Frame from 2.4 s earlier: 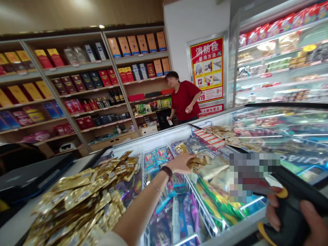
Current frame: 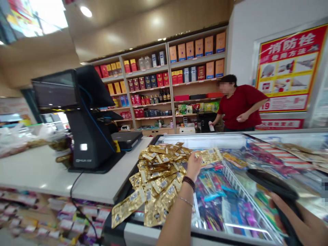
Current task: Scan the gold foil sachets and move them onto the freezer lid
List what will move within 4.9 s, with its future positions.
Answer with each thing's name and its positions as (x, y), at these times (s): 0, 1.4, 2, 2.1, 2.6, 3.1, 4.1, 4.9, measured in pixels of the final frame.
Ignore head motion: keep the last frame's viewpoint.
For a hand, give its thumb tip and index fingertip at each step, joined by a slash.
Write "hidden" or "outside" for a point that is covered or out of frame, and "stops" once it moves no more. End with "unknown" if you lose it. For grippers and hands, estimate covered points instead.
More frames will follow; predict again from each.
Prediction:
black and yellow barcode scanner: hidden outside outside outside (301, 201) (267, 194) hidden hidden
gold foil sachet: (234, 161) (234, 161) (240, 157) (240, 155) (223, 158) (217, 158) (198, 151) hidden
left hand: (204, 155)/(201, 152) (223, 151)/(221, 144) (247, 158)/(246, 162) (238, 152)/(241, 156) (210, 153)/(216, 155) (204, 153)/(209, 155) (195, 152)/(192, 149) (160, 146)/(161, 142)

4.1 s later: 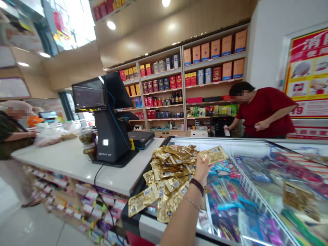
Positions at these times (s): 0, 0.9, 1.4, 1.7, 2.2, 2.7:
black and yellow barcode scanner: hidden hidden outside outside outside (315, 216)
gold foil sachet: (300, 197) (300, 197) (300, 197) (298, 192) (258, 174) (243, 168)
left hand: (210, 156)/(207, 152) (174, 147)/(174, 143) (273, 173)/(266, 164) (308, 207)/(288, 192) (257, 174)/(251, 174) (238, 165)/(235, 167)

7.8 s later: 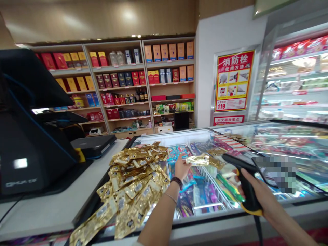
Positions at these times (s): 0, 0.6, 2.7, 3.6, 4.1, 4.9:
black and yellow barcode scanner: (246, 182) (212, 180) (271, 186) (271, 187) (266, 187) (218, 175)
gold foil sachet: (198, 160) (185, 151) hidden hidden hidden hidden
gold foil sachet: (216, 163) (216, 163) (216, 163) (217, 166) (208, 158) (192, 147)
left hand: (192, 165)/(190, 158) (178, 151)/(178, 153) (186, 143)/(185, 138) (217, 163)/(210, 157) (198, 156)/(203, 156) (182, 150)/(188, 147)
right hand: (237, 167)/(238, 177) (204, 173)/(208, 185) (266, 171)/(260, 181) (270, 177)/(260, 178) (259, 173)/(254, 178) (211, 169)/(215, 179)

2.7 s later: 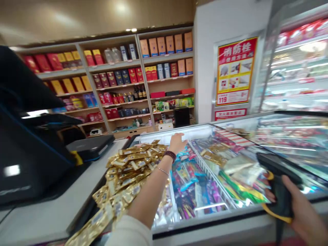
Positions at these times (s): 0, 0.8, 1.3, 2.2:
black and yellow barcode scanner: (279, 186) (280, 187) (274, 188) (220, 176)
gold foil sachet: (212, 158) (218, 166) (207, 157) (190, 147)
left hand: (186, 141)/(184, 136) (219, 161)/(211, 154) (199, 154)/(203, 154) (181, 149)/(188, 145)
right hand: (274, 170)/(266, 180) (280, 177)/(267, 177) (266, 173)/(260, 177) (212, 169)/(216, 180)

